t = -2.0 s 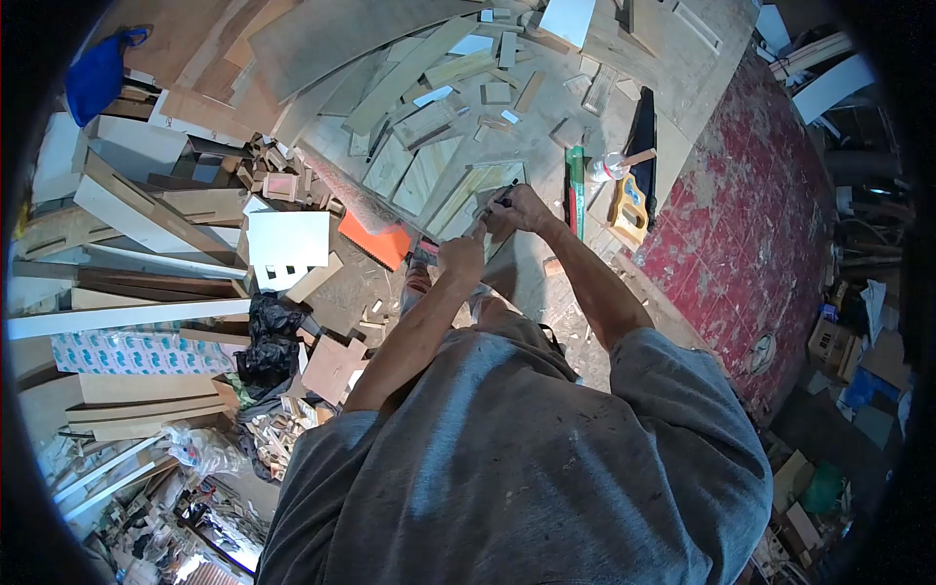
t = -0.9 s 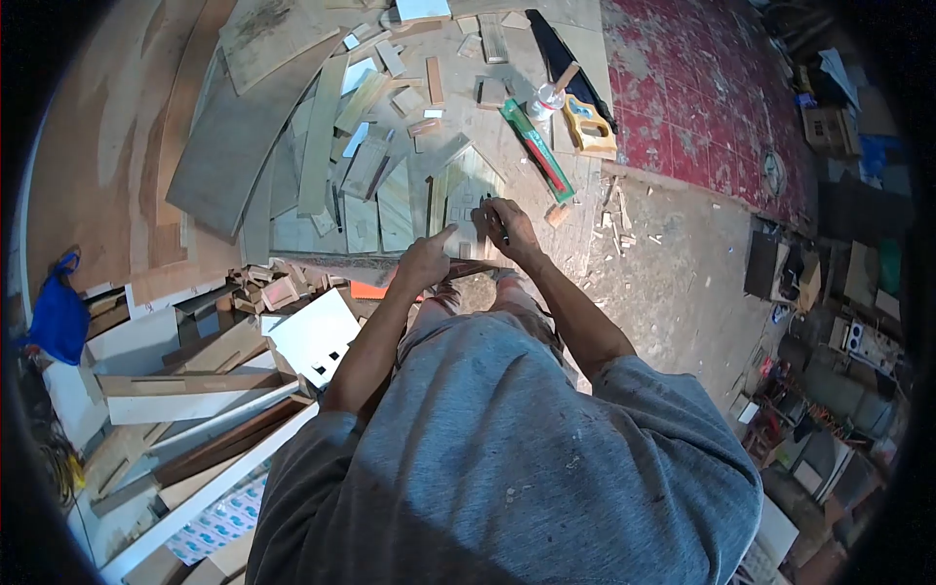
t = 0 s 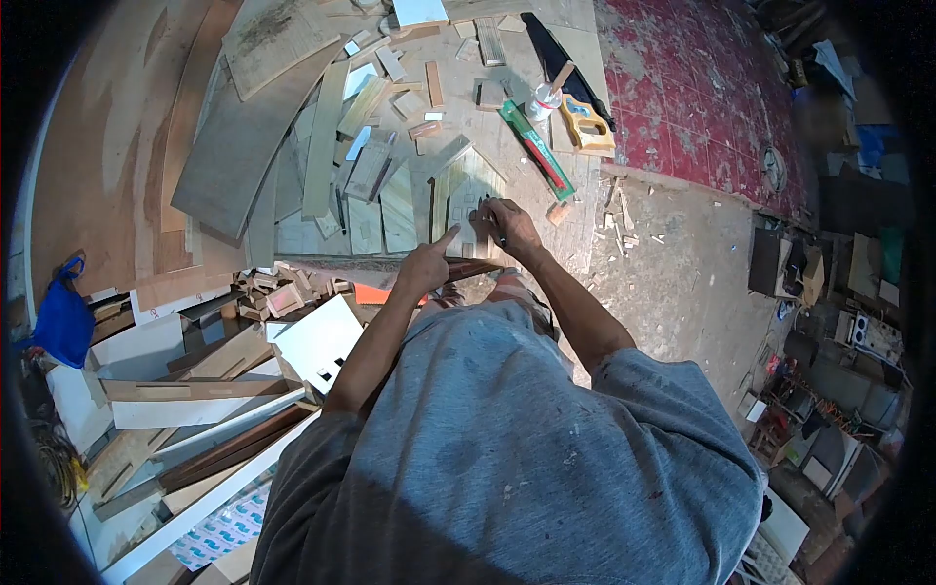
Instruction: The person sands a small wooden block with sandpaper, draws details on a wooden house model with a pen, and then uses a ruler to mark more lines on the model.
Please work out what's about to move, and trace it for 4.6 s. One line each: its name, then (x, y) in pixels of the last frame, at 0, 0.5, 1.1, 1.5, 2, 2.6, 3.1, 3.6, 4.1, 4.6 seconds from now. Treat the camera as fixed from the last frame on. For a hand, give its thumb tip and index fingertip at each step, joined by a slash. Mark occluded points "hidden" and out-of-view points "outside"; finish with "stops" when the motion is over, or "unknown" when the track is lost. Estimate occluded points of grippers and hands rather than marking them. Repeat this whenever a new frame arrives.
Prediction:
black pen: (494, 218) (492, 218) (491, 218) (492, 217) (493, 215) (522, 205) (494, 211) (494, 212) (509, 187) (505, 184)
left hand: (441, 262)/(456, 224) (440, 267)/(456, 225) (439, 267)/(457, 225) (439, 267)/(457, 225) (455, 260)/(476, 221) (459, 251)/(479, 220) (462, 258)/(480, 219) (461, 257)/(479, 219) (462, 254)/(482, 217) (459, 249)/(481, 219)
right hand: (489, 224)/(485, 208) (491, 223)/(484, 203) (491, 226)/(484, 207) (489, 225)/(484, 208) (487, 227)/(485, 211) (516, 201)/(514, 187) (491, 223)/(485, 210) (489, 219)/(486, 211) (494, 188)/(487, 190) (486, 199)/(482, 206)

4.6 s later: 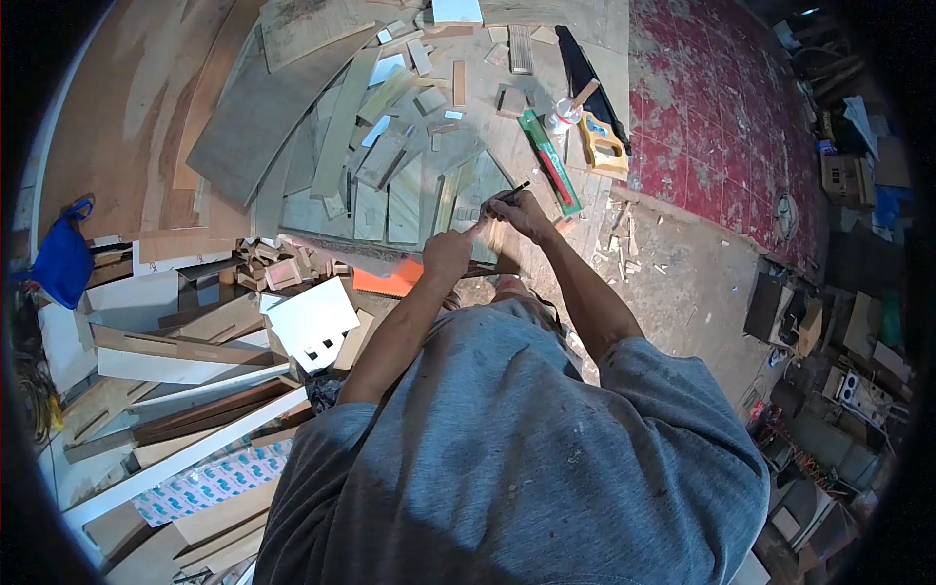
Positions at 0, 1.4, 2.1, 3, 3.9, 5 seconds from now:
black pen: (513, 192) (524, 203) (514, 226) (511, 230) (513, 226) (502, 239)
left hand: (458, 249)/(484, 223) (460, 247)/(484, 220) (455, 245)/(484, 223) (456, 245)/(485, 222) (453, 255)/(485, 219) (444, 231)/(484, 219)
right hand: (492, 203)/(487, 209) (505, 206)/(500, 206) (499, 222)/(499, 225) (495, 226)/(497, 225) (498, 221)/(499, 220) (489, 234)/(491, 236)

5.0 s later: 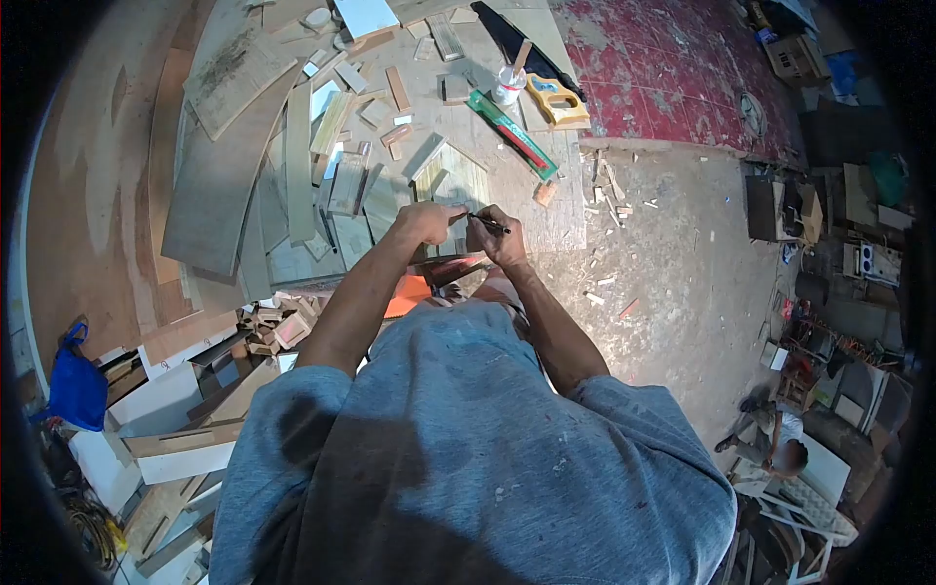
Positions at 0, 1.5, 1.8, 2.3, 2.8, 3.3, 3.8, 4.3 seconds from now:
black pen: (490, 222) (470, 164) (460, 179) (454, 181) (435, 185) stops
left hand: (431, 234)/(466, 209) (454, 235)/(463, 214) (476, 241)/(474, 229) (496, 246)/(475, 218) (490, 245)/(472, 215) stops
right hand: (476, 221)/(479, 223) (469, 198)/(464, 177) (470, 197)/(454, 167) (450, 192)/(439, 183) (449, 208)/(450, 205) (451, 212)/(448, 204) (448, 203)/(448, 195) (451, 208)/(452, 203)

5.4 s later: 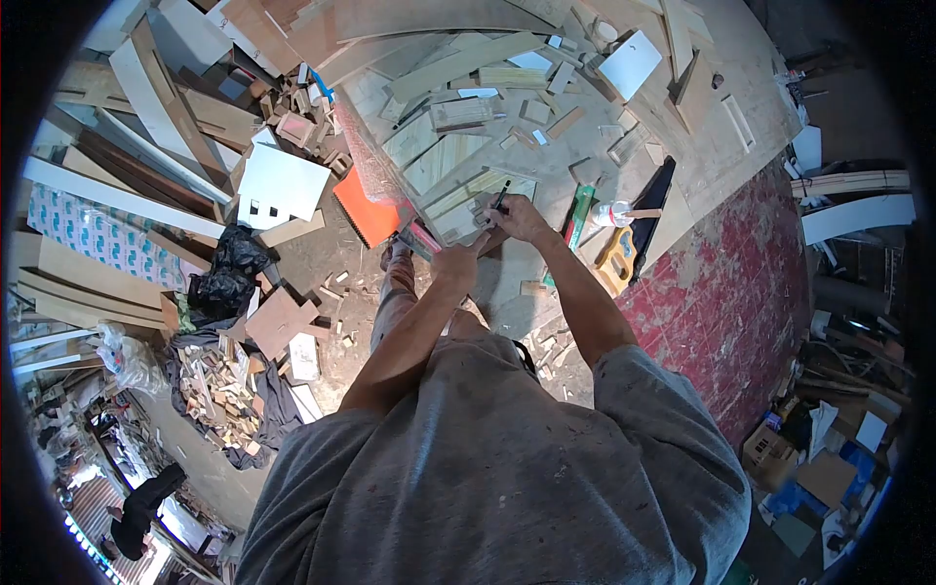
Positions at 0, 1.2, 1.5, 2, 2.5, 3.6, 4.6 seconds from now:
black pen: (502, 195) (508, 212) (524, 242) (506, 247) (498, 253) (481, 252) (481, 247)
left hand: (463, 262)/(487, 232) (463, 263)/(485, 235) (465, 242)/(497, 212) (446, 232)/(489, 225) (444, 223)/(489, 227) (450, 210)/(491, 226) (449, 210)/(491, 225)
right hand: (486, 213)/(489, 212) (498, 215)/(499, 212) (512, 235)/(510, 231) (499, 239)/(501, 234) (496, 242)/(500, 237) (482, 241)/(486, 242) (480, 239)/(481, 240)

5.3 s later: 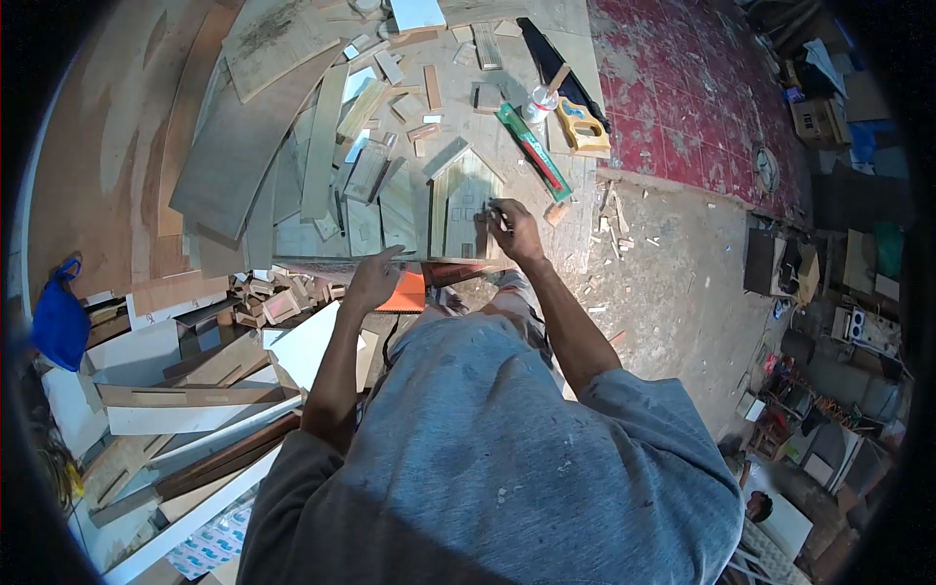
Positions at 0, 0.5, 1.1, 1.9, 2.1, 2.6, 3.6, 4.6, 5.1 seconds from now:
black pen: (500, 216) (515, 264) (562, 283) (607, 235) (608, 232) (566, 243) (527, 288) (462, 217) (465, 220)
left hand: (394, 270)/(402, 246) (446, 270)/(439, 265) (489, 250)/(437, 212) (480, 262)/(424, 254) (458, 262)/(450, 263) (451, 265)/(458, 261) (464, 263)/(463, 253) (388, 290)/(386, 280) (385, 283)/(383, 272)
right hand: (490, 221)/(489, 206) (510, 267)/(509, 253) (556, 283)/(555, 272) (603, 239)/(600, 228) (605, 237)/(600, 226) (563, 244)/(561, 230) (521, 288)/(525, 276) (454, 228)/(453, 208) (459, 229)/(456, 209)

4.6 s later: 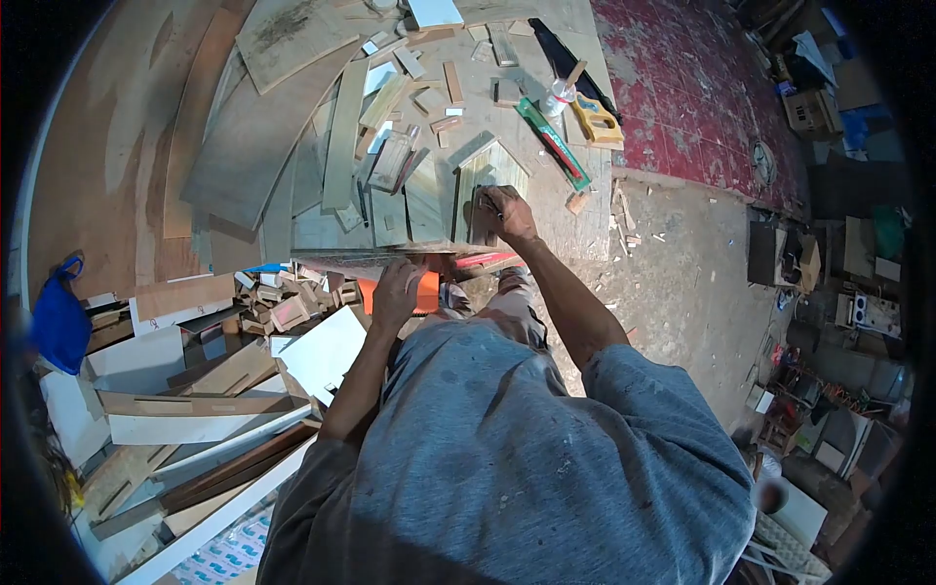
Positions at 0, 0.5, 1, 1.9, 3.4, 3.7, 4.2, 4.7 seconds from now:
black pen: (491, 203) (494, 206) (562, 246) (607, 200) (552, 179) (590, 182) (609, 171) (572, 158)
small wooden template block: hidden hidden (485, 204) (487, 212) (479, 223) hidden hidden hidden
left hand: (418, 277)/(415, 268) (415, 270)/(412, 260) (485, 215)/(477, 203) (493, 207)/(476, 202) (485, 217)/(470, 215) (477, 193)/(462, 188) (462, 125)/(454, 119) (428, 169)/(421, 168)
right hand: (483, 214)/(482, 194) (489, 215)/(485, 195) (554, 240)/(557, 230) (598, 198)/(592, 190) (546, 182)/(537, 178) (586, 184)/(577, 180) (600, 179)/(602, 168) (570, 172)/(568, 163)

